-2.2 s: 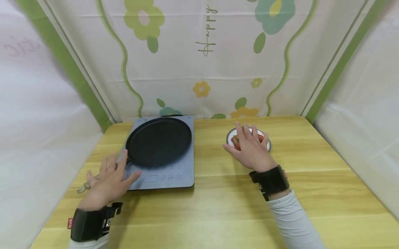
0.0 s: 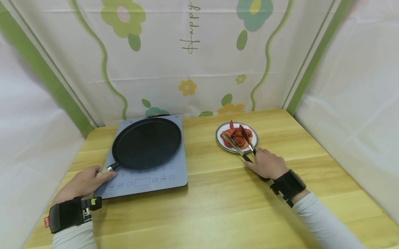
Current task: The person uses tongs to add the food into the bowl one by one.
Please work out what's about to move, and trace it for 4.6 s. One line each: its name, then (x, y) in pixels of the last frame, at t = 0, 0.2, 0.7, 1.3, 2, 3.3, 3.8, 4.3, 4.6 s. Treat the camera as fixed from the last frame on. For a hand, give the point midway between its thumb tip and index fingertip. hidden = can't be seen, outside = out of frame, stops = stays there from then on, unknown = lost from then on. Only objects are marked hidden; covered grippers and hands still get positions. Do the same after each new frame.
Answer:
metal tongs with black handles: (248, 151) (248, 151) (249, 149) (253, 143) (256, 149) (254, 150) (254, 149) (252, 148) (250, 147)
right hand: (253, 162) (252, 163) (254, 161) (261, 153) (265, 160) (262, 162) (263, 159) (260, 158) (257, 156)

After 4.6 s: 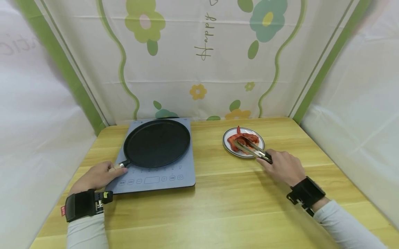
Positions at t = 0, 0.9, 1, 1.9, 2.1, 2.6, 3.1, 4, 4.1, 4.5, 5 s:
metal tongs with black handles: (257, 152) (241, 147) (239, 147) (226, 140) (224, 138) (214, 134) (206, 131) (195, 136) (194, 136) (193, 138) (192, 140)
round red-brown food piece: (241, 142) (227, 137) (225, 136) (211, 129) (209, 128) (200, 124) (193, 122) (182, 129) (181, 130) (181, 133) (179, 134)
right hand: (263, 161) (249, 157) (247, 156) (232, 149) (230, 147) (223, 145) (215, 142) (202, 143) (202, 143) (200, 146) (199, 147)

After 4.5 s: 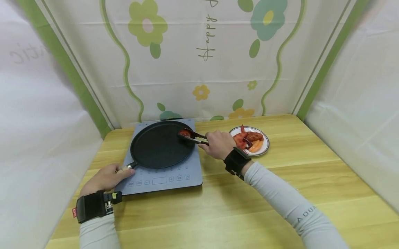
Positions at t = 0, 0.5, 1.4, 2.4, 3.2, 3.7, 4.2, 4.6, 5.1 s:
metal tongs with black handles: (198, 138) (197, 139) (200, 140) (215, 141) (234, 135) (242, 132) (249, 130) (253, 130) (259, 130)
right hand: (205, 145) (204, 146) (206, 149) (221, 152) (240, 146) (249, 144) (255, 142) (260, 142) (265, 140)

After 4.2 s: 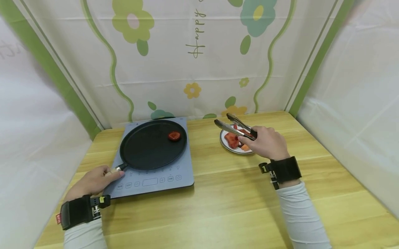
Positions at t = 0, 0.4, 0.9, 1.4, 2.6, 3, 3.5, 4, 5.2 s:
metal tongs with black handles: (240, 129) (244, 128) (250, 128) (256, 129) (261, 135) (257, 137) (257, 137) (258, 135) (254, 130)
oblong red-brown chicken wing: (247, 135) (247, 135) (247, 135) (247, 135) (247, 135) (248, 134) (249, 134) (248, 133) (240, 127)
right hand: (246, 141) (252, 140) (257, 139) (261, 139) (268, 144) (265, 147) (263, 146) (265, 145) (259, 139)

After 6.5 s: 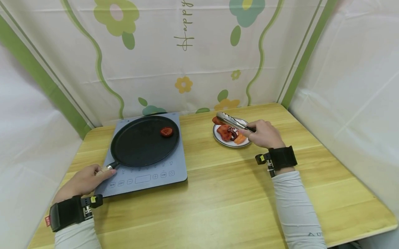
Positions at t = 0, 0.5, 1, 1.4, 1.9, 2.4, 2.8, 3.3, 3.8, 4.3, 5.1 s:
metal tongs with black handles: (236, 122) (231, 124) (226, 125) (223, 125) (220, 127) (213, 129) (206, 132) (198, 135) (188, 138) (181, 141) (175, 144)
oblong red-brown chicken wing: (220, 120) (215, 121) (210, 123) (207, 124) (203, 126) (197, 128) (190, 131) (181, 133) (172, 136) (165, 140) (162, 146)
right hand: (243, 134) (239, 133) (234, 130) (231, 131) (227, 137) (221, 139) (214, 141) (206, 146) (196, 149) (189, 152) (184, 153)

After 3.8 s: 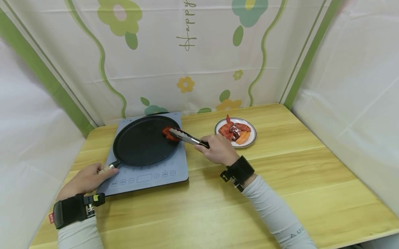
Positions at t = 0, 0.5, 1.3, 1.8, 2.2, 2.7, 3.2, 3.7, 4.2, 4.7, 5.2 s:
metal tongs with black handles: (190, 138) (183, 141) (177, 144) (177, 143) (179, 140) (183, 138) (185, 136) (192, 131) (207, 123) (224, 116) (233, 117)
oblong red-brown chicken wing: (173, 136) (167, 140) (163, 145) stops
right hand: (197, 149) (191, 152) (185, 153) (186, 153) (188, 151) (193, 148) (194, 145) (201, 143) (215, 135) (233, 129) (240, 129)

